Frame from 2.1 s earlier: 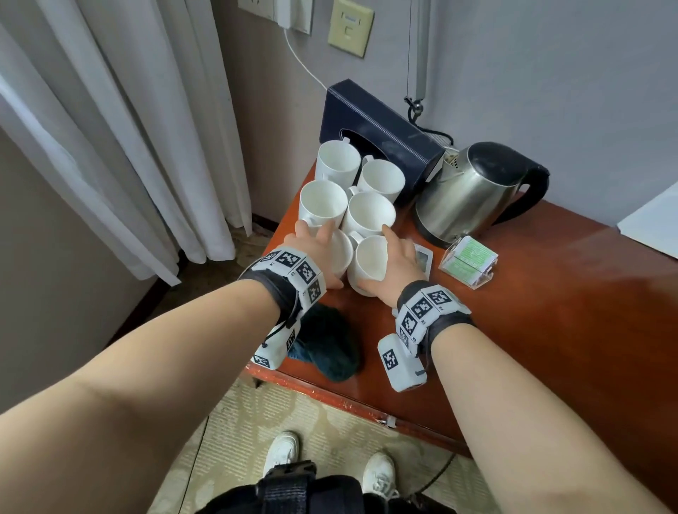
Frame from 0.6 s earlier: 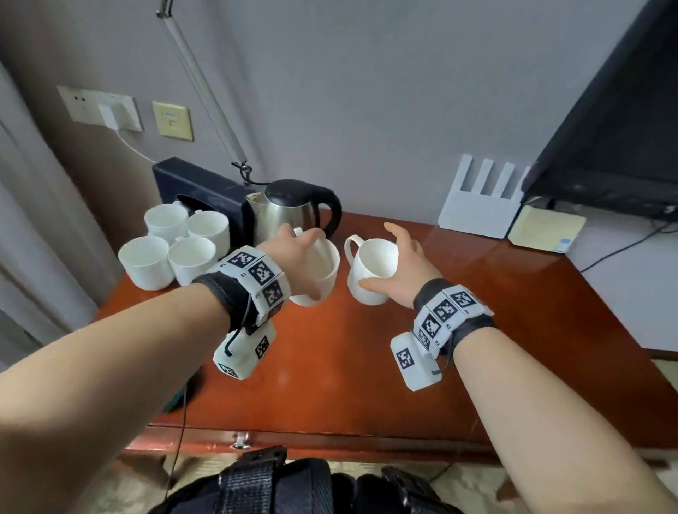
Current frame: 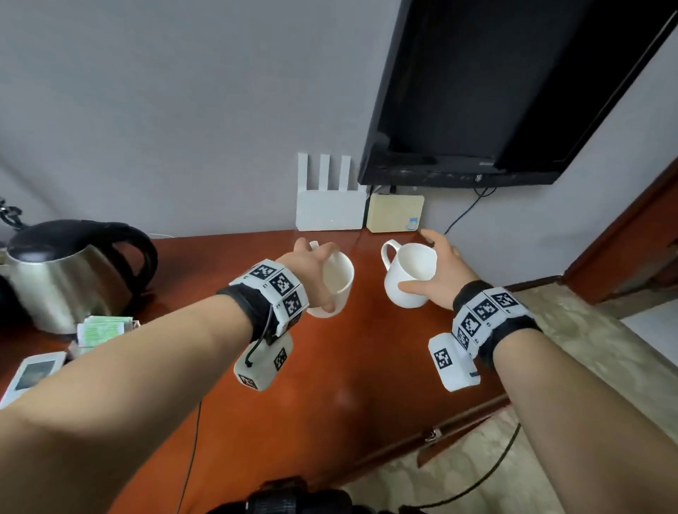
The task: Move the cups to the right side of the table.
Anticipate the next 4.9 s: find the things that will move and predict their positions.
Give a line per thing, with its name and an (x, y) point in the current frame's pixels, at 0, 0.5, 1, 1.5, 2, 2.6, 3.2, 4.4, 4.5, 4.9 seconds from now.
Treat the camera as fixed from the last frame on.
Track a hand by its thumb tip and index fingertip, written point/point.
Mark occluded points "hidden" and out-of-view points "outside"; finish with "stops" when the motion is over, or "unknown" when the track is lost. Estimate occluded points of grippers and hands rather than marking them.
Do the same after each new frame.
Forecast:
white cup: (332, 283) (383, 260) (407, 241) (402, 235) stops
white cup: (411, 274) (442, 245) (429, 233) (420, 231) stops
left hand: (330, 308)/(335, 250) (385, 274)/(385, 237) (416, 252)/(405, 225) (409, 243)/(398, 216) (410, 243)/(395, 215) (405, 233)/(391, 202) (233, 307)/(206, 271) outside outside outside
right hand: (400, 285)/(423, 230) (439, 251)/(451, 215) (429, 235)/(429, 212) (421, 237)/(419, 213) (421, 236)/(421, 212) (417, 224)/(419, 193) (267, 296)/(268, 253) outside outside outside

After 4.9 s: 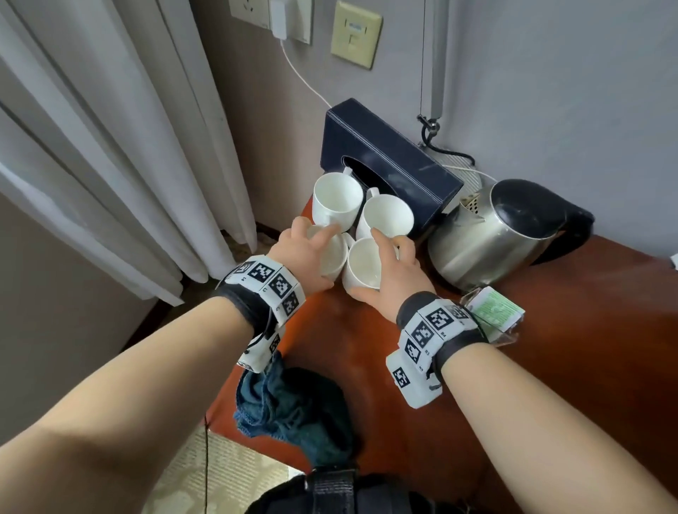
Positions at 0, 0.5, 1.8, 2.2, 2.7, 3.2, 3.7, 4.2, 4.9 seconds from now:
white cup: (328, 254) (342, 276) outside outside outside outside outside outside outside
white cup: (366, 266) (403, 288) outside outside outside outside outside outside outside
left hand: (334, 276)/(338, 223) (355, 296)/(362, 243) outside outside outside outside outside outside outside/(658, 487)
right hand: (347, 290)/(371, 231) (390, 311)/(419, 238) outside outside outside outside outside outside outside

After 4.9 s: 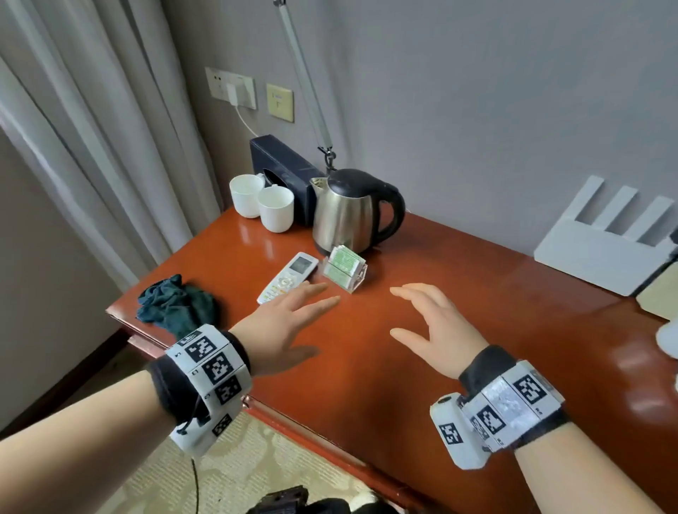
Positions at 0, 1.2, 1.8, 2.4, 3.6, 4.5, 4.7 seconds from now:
white cup: (247, 195) (229, 166) (214, 169) (218, 190) (501, 299) outside outside
white cup: (275, 209) (276, 208) (266, 218) (291, 229) (560, 339) outside outside
left hand: (318, 352)/(341, 294) (244, 196)/(264, 175) (238, 208)/(253, 190) (248, 224)/(265, 194) (503, 327)/(522, 276) outside outside
right hand: (391, 326)/(385, 285) (256, 202)/(269, 179) (247, 215)/(262, 193) (273, 234)/(294, 196) (546, 351)/(576, 297) outside outside

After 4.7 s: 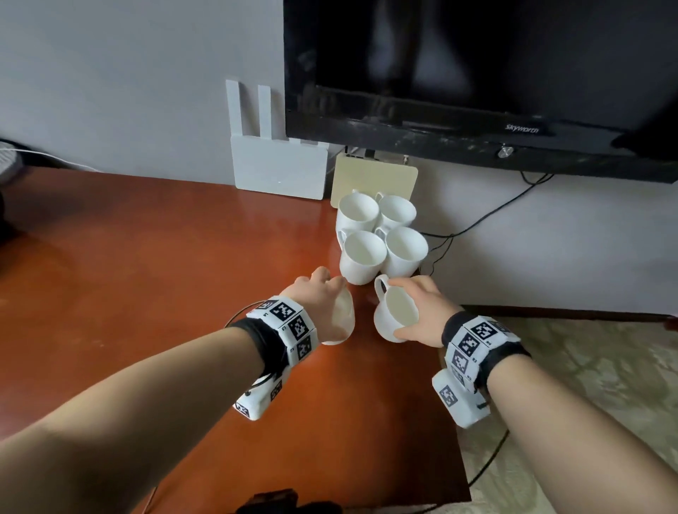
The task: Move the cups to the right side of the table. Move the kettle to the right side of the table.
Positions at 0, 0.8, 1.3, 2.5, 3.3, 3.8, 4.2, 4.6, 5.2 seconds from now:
white cup: (334, 315) (372, 311) (367, 301) hidden hidden hidden hidden hidden hidden
white cup: (396, 313) (406, 299) (404, 299) (433, 290) stops
steel kettle with black handle: outside outside outside outside outside outside outside outside (147, 193)
left hand: (346, 331)/(342, 281) (371, 332)/(378, 280) (370, 320)/(363, 272) (214, 282)/(204, 225) outside outside outside outside (89, 191)/(97, 114)
right hand: (397, 332)/(388, 280) (406, 315)/(404, 264) (406, 315)/(405, 265) (229, 277)/(229, 207) outside outside outside outside (161, 172)/(174, 154)

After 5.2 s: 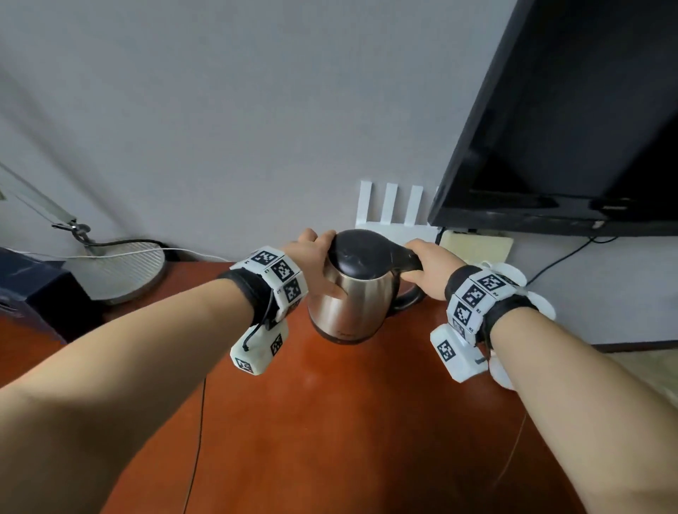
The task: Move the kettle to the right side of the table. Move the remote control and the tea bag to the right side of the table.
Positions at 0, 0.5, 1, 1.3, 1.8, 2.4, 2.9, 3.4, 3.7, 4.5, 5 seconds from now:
steel kettle with black handle: (357, 285) (407, 276) (408, 272) stops
white remote control: (44, 450) (44, 450) (44, 450) (44, 450) (44, 450) (44, 450) (51, 436) (80, 416) (167, 395) (424, 412) (401, 364)
clear holder of green tea bags: (136, 379) (136, 379) (136, 379) (136, 379) (136, 379) (136, 379) (124, 386) (179, 369) (261, 358) (513, 390) (453, 334)
left hand: (348, 293)/(333, 228) (412, 284)/(390, 234) (418, 275)/(392, 241) (419, 272)/(392, 239) (388, 273)/(374, 222) (80, 386)/(55, 325) (66, 457)/(49, 406) (72, 445)/(72, 399) (181, 420)/(159, 368) (452, 429)/(420, 374) (424, 370)/(391, 326)
right hand: (402, 272)/(399, 255) (451, 264)/(444, 253) (451, 254)/(444, 244) (451, 254)/(448, 239) (427, 255)/(428, 222) (165, 362)/(173, 306) (117, 412)/(126, 357) (174, 391)/(186, 350) (263, 383)/(269, 338) (532, 415)/(520, 370) (468, 349)/(459, 318)

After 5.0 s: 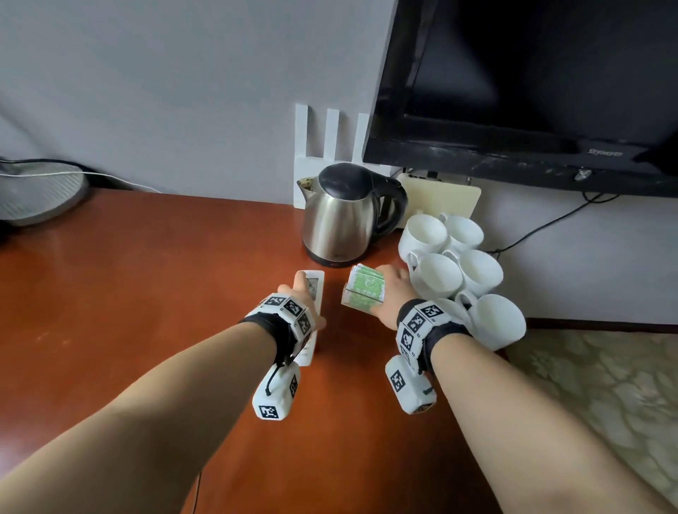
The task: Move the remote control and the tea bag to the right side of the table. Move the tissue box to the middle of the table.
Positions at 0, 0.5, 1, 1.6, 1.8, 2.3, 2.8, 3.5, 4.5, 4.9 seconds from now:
white remote control: (307, 316) (314, 309) (314, 313) (322, 311) stops
dark blue tissue box: outside outside outside outside outside outside outside outside (5, 225) (80, 248)
left hand: (324, 324)/(301, 275) (325, 313)/(307, 283) (328, 327)/(306, 288) (332, 316)/(310, 281) (325, 298)/(306, 243) (191, 340)/(148, 249) outside outside outside outside
right hand: (375, 307)/(376, 272) (376, 296)/(373, 270) (376, 295)/(374, 266) (367, 282)/(369, 243) (360, 264)/(364, 217) (240, 312)/(235, 235) outside outside outside (25, 257)/(53, 207)

